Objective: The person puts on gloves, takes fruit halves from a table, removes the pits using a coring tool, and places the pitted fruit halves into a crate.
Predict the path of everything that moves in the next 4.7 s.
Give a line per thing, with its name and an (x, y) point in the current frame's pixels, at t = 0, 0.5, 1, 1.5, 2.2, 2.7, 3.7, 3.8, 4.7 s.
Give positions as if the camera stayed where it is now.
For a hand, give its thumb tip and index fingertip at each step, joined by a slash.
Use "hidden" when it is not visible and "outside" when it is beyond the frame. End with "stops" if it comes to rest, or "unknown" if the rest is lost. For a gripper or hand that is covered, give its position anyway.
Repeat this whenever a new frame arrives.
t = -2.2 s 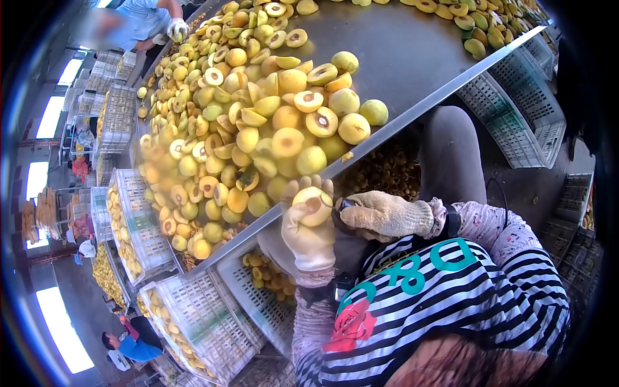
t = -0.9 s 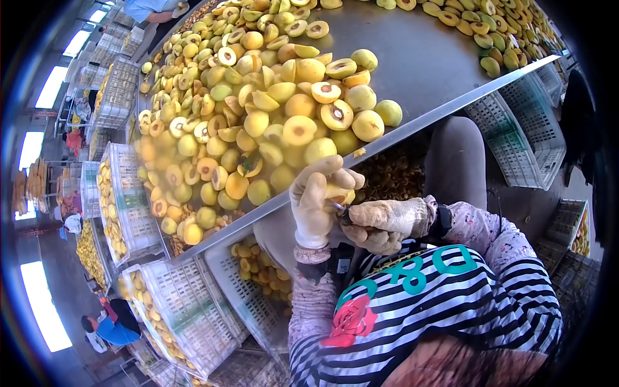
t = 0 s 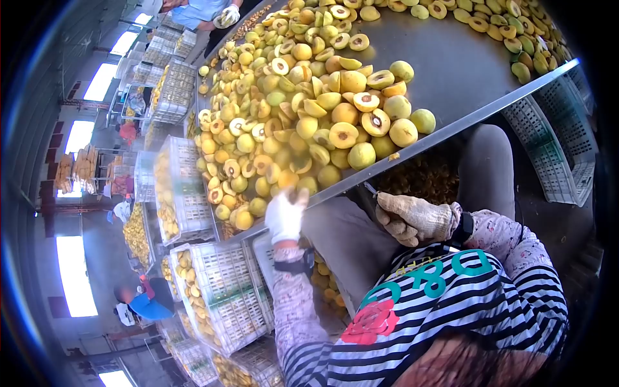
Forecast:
metal coring tool: (373, 193) (366, 198) (373, 187) (376, 185) (375, 188) (375, 195) (376, 210) (372, 211) (371, 197)
yellow-green peach half: (286, 193) (312, 194) (359, 190) hidden hidden hidden hidden hidden hidden
yellow peach half: hidden hidden hidden (220, 213) (280, 197) (360, 187) (371, 195) (371, 196) hidden
left hand: (306, 191)/(290, 190) (289, 203)/(301, 173) (335, 185)/(349, 163) (227, 212)/(218, 212) (270, 204)/(271, 184) (331, 173)/(354, 166) (368, 174)/(383, 177) (366, 173)/(383, 178) (300, 185)/(286, 173)
right hand: (382, 201)/(390, 222) (375, 209)/(389, 225) (372, 193)/(382, 213) (379, 193)/(389, 211) (376, 204)/(388, 217) (369, 208)/(368, 200) (372, 220)/(378, 232) (375, 212)/(387, 236) (376, 206)/(390, 224)

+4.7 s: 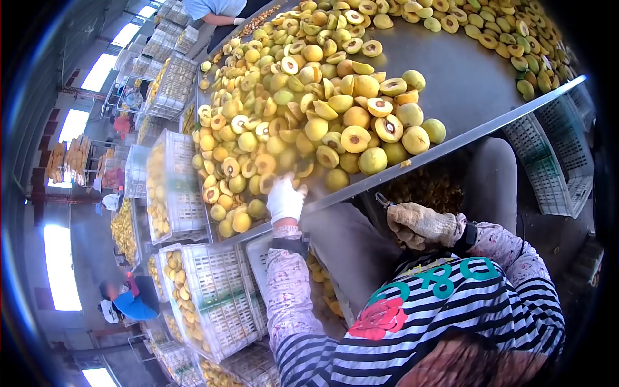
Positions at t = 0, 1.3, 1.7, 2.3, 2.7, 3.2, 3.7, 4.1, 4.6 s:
metal coring tool: (384, 202) (388, 212) (390, 207) (391, 201) (398, 197) (385, 215) (394, 225) (388, 202) (393, 214)
orange-yellow peach half: (285, 182) (364, 199) (371, 199) (369, 196) (374, 191) (383, 207) (376, 196) (366, 206) (349, 227)
left hand: (305, 187)/(290, 175) (343, 180)/(363, 172) (349, 177)/(370, 179) (353, 180)/(360, 162) (380, 174)/(382, 154) (388, 192)/(403, 188) (361, 170)/(374, 156) (370, 204)/(362, 173) (359, 221)/(347, 192)
right hand: (389, 211)/(402, 231) (384, 224)/(382, 220) (383, 217)/(378, 216) (384, 211)/(378, 214) (391, 204)/(404, 225) (390, 219)/(385, 232) (411, 223)/(424, 248) (386, 214)/(395, 206) (398, 224)/(409, 220)

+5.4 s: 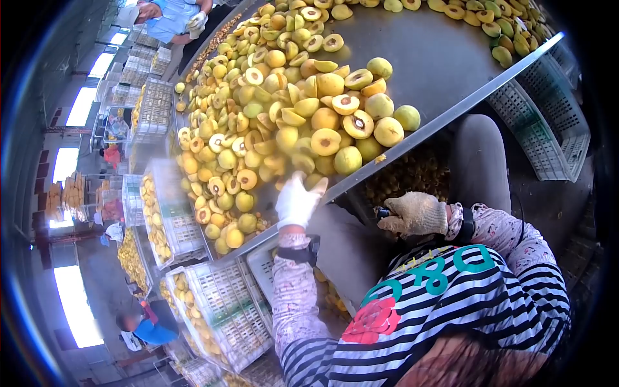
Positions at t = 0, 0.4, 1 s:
metal coring tool: (382, 212) (379, 204) (360, 215)
yellow-green peach half: (312, 182) (302, 202) (340, 209)
left hand: (321, 181)/(302, 176) (286, 216)/(287, 183) (318, 202)/(336, 186)
right hand: (382, 223)/(394, 220) (376, 216)/(381, 218) (356, 230)/(360, 220)

